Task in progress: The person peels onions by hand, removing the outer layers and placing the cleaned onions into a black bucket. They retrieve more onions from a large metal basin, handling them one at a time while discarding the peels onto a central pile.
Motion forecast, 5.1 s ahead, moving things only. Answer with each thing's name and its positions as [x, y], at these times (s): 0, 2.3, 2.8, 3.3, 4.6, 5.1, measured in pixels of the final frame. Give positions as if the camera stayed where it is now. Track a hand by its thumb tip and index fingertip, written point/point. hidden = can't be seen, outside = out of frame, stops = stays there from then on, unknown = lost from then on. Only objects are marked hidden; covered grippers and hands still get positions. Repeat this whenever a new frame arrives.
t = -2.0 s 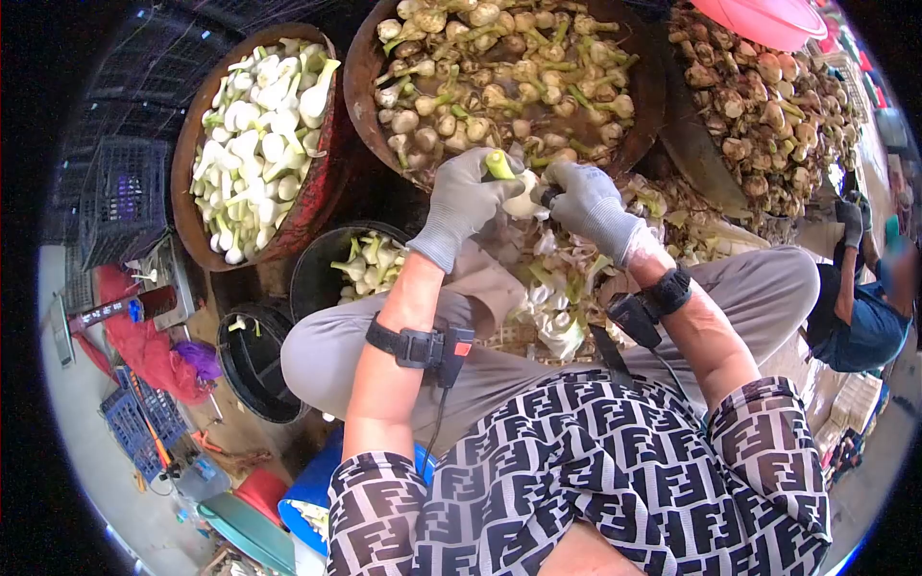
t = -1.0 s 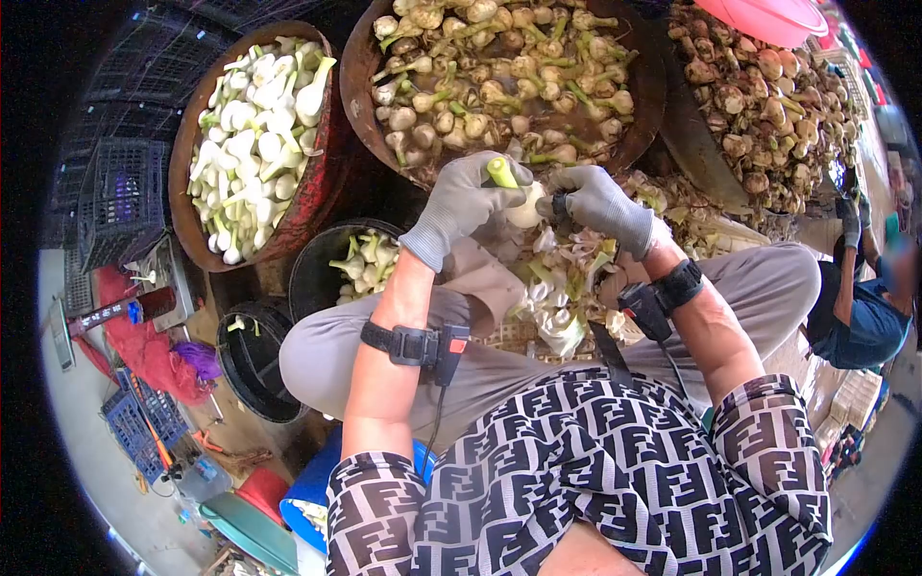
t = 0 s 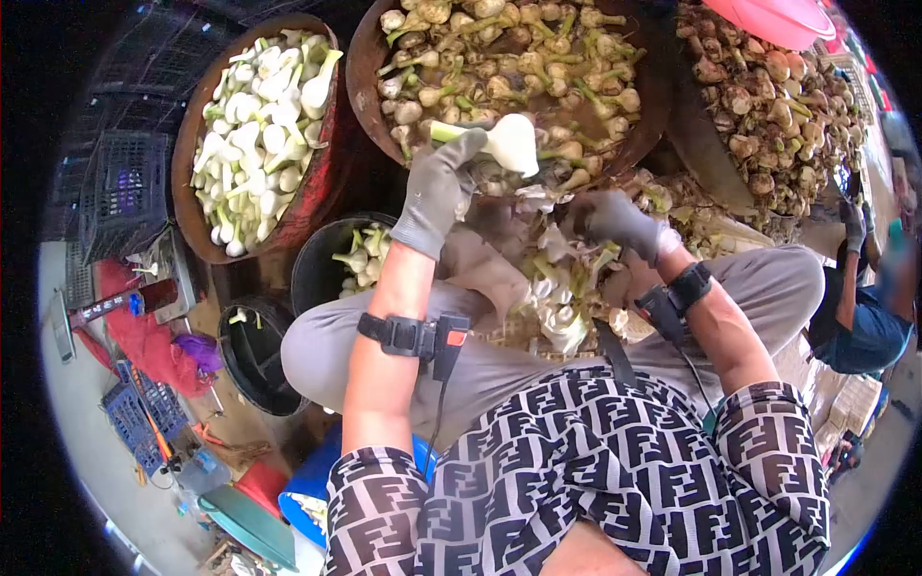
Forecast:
small dark-handled knife: hidden [593, 127] [576, 168] [578, 171] [589, 193] hidden
round onion with short stem: hidden [504, 136] [534, 162] [535, 171] [523, 167] [487, 139]
left hand: [472, 138]/[485, 134] [524, 157]/[500, 128] [538, 160]/[542, 157] [537, 169]/[544, 162] [531, 165]/[517, 158] [450, 132]/[465, 119]
right hand: [569, 220]/[567, 215] [569, 117]/[544, 118] [556, 161]/[556, 159] [555, 160]/[553, 165] [572, 190]/[557, 177] [643, 227]/[644, 203]

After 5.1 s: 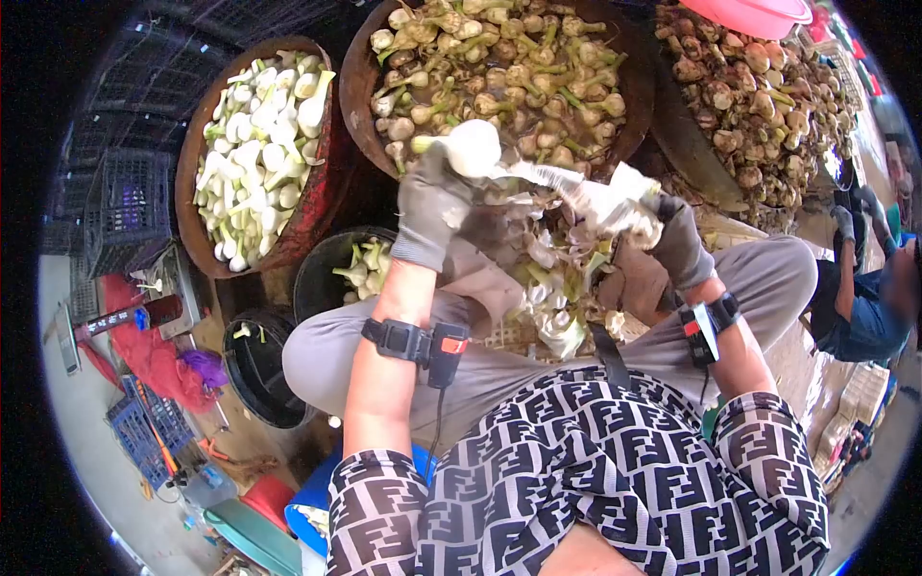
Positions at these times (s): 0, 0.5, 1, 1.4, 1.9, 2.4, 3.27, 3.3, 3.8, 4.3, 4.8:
small dark-handled knife: hidden hidden hidden [530, 143] [537, 163] [542, 162] [554, 172] [552, 173] [628, 190] hidden hidden
small onion with green stem: hidden hidden hidden [488, 151] [503, 162] [506, 162] [518, 154] [520, 152] [589, 181] hidden hidden
left hand: [435, 143]/[449, 131] [314, 124]/[351, 106] [387, 106]/[409, 105] [490, 176]/[477, 139] [505, 183]/[499, 147] [508, 165]/[505, 156] [509, 142]/[519, 147] [508, 139]/[526, 152] [579, 124]/[590, 143] [617, 5]/[614, 37] [479, 121]/[472, 134]
right hand: [625, 224]/[624, 201] [577, 144]/[561, 133] [534, 140]/[527, 139] [505, 142]/[497, 144] [516, 151]/[515, 152] [523, 164]/[518, 158] [537, 167]/[532, 153] [542, 170]/[535, 158] [605, 191]/[597, 171] [667, 249]/[664, 235] [623, 200]/[611, 191]

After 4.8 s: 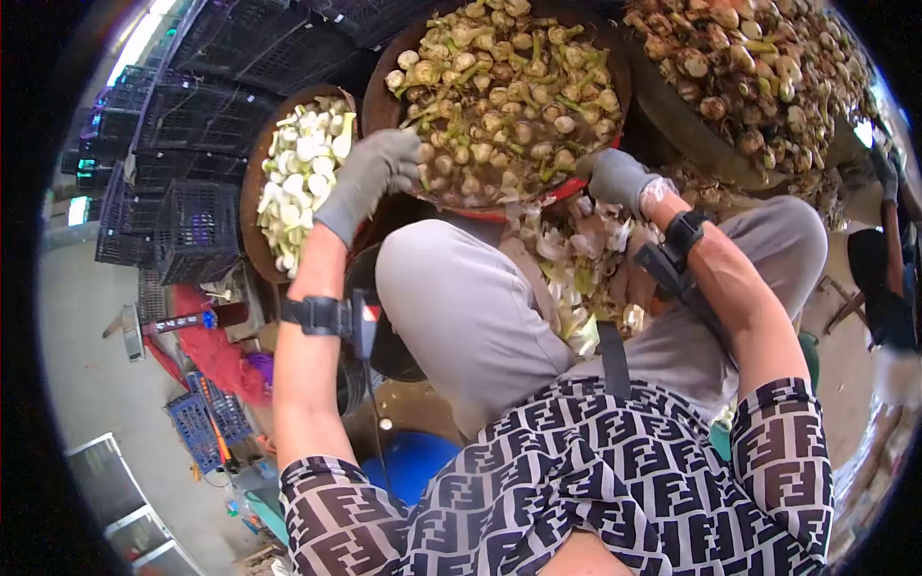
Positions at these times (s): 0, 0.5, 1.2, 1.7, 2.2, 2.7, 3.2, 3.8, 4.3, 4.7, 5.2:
small dark-handled knife: hidden hidden hidden hidden [480, 150] [481, 151] [498, 143] [547, 214] [493, 152] [492, 179] [447, 161]
slender onion with green stem: hidden hidden hidden hidden [460, 158] [456, 152] [452, 150] [460, 155] [466, 159] [425, 168] [432, 169]
left hand: [412, 135]/[419, 145] [433, 177]/[431, 170] [425, 184]/[424, 176] [435, 169]/[425, 157] [468, 165]/[449, 144] [451, 151]/[456, 148] [428, 143]/[443, 146] [447, 151]/[454, 148] [462, 151]/[462, 149] [410, 164]/[415, 162] [427, 164]/[420, 164]
right hand: [596, 183]/[587, 177] [492, 167]/[490, 168] [509, 172]/[514, 168] [510, 167]/[511, 168] [470, 158]/[470, 157] [468, 152]/[468, 148] [487, 149]/[483, 149] [539, 205]/[537, 195] [492, 150]/[487, 145] [491, 175]/[489, 177] [447, 165]/[441, 152]

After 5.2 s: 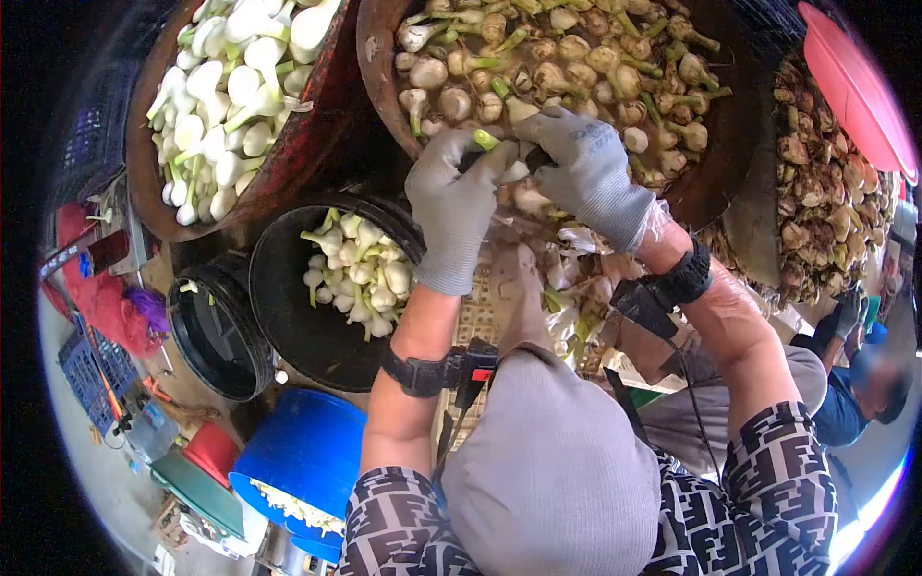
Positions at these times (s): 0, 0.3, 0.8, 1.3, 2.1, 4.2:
small dark-handled knife: [534, 157] [566, 150] hidden hidden [620, 188] hidden
slender onion with green stem: [509, 163] [450, 176] hidden hidden hidden hidden
round white onion: hidden hidden hidden hidden [576, 181] [388, 257]
left hand: [501, 148]/[486, 140] [421, 164]/[430, 148] [380, 249]/[366, 231] [444, 205]/[436, 175] [589, 212]/[578, 148] [364, 264]/[367, 253]
right hand: [533, 163]/[529, 132] [569, 154]/[566, 140] [513, 153]/[500, 142] [545, 161]/[541, 154] [599, 168]/[591, 167] [694, 274]/[680, 256]

